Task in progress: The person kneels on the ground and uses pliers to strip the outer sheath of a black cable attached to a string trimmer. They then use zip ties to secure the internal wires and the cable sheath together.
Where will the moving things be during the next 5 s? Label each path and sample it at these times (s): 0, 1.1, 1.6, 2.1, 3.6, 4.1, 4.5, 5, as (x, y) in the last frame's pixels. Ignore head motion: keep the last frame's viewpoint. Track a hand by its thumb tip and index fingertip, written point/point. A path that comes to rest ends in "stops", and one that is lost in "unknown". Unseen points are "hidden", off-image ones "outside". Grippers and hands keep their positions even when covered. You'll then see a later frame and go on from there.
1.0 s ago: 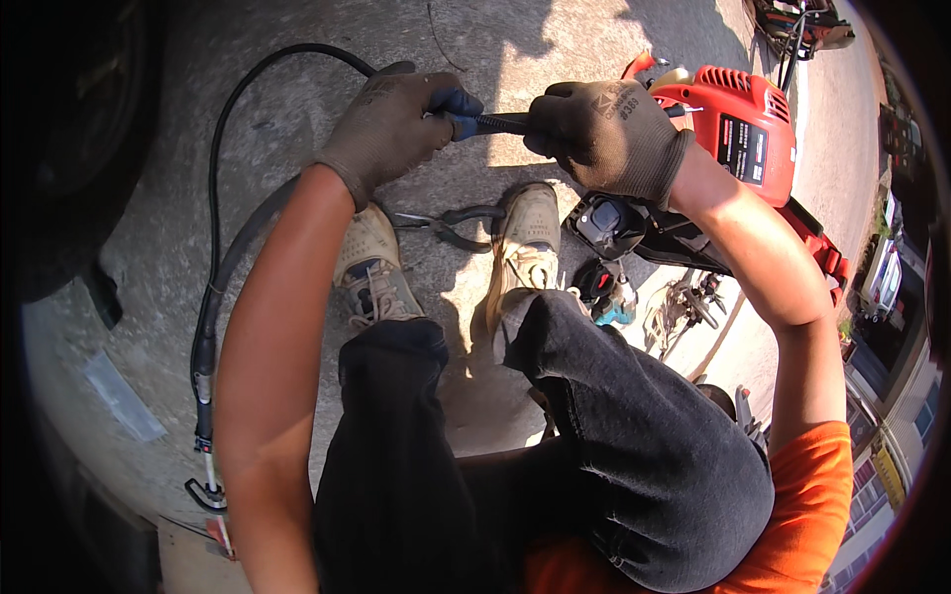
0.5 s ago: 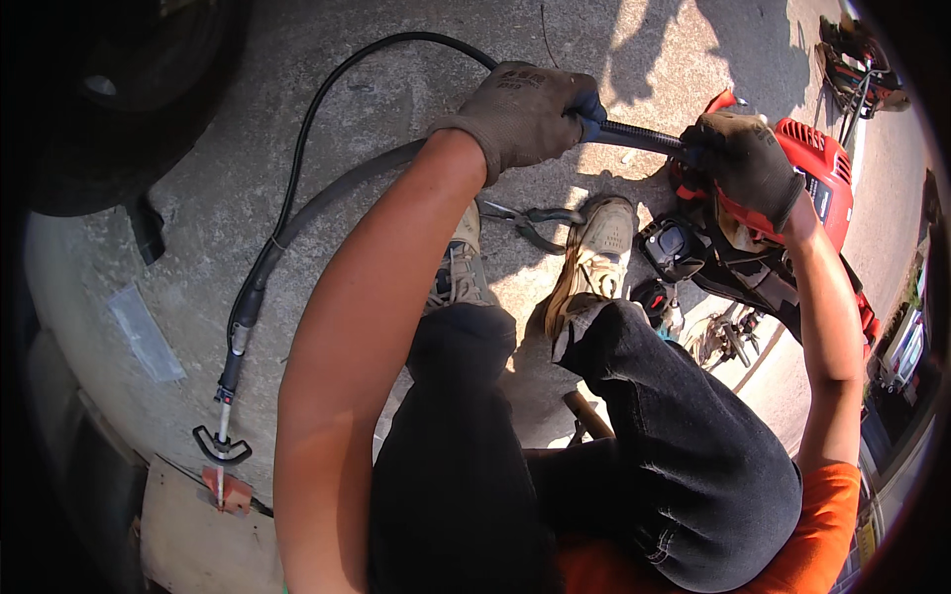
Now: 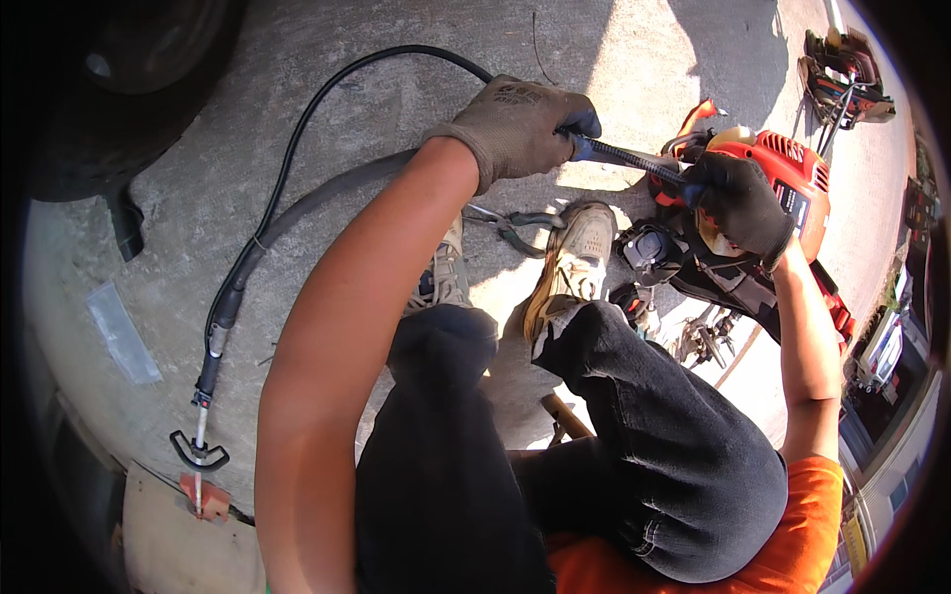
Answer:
black corrugated cable: (461, 61) (445, 67) (444, 77) (472, 123) (488, 129) (446, 97) (450, 90) (526, 122)
left hand: (574, 146)/(584, 125) (545, 148)/(556, 127) (532, 139)/(531, 130) (440, 134)/(440, 126) (474, 151)/(466, 126) (548, 155)/(550, 121) (551, 143)/(548, 130) (510, 125)/(510, 120)
right hand: (690, 197)/(687, 191) (643, 159)/(640, 147) (621, 130)/(607, 114) (649, 153)/(652, 145) (635, 147)/(589, 124) (616, 162)/(589, 135) (613, 152)/(588, 134) (669, 141)/(663, 138)

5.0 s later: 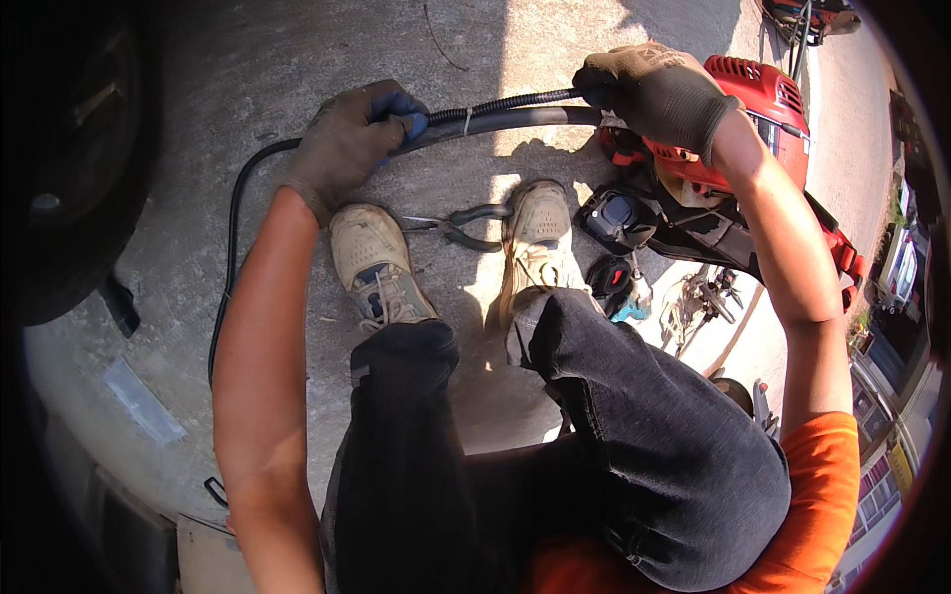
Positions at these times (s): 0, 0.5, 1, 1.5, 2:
black corrugated cable: (434, 117) (336, 134) (480, 117) (425, 122) (529, 107)
left hand: (416, 126)/(421, 118) (455, 133)/(456, 125) (456, 127)/(450, 130) (403, 173)/(383, 143) (399, 166)/(387, 95)
right hand: (604, 94)/(598, 91) (524, 146)/(484, 122) (601, 109)/(580, 93) (670, 116)/(656, 90) (757, 248)/(761, 221)

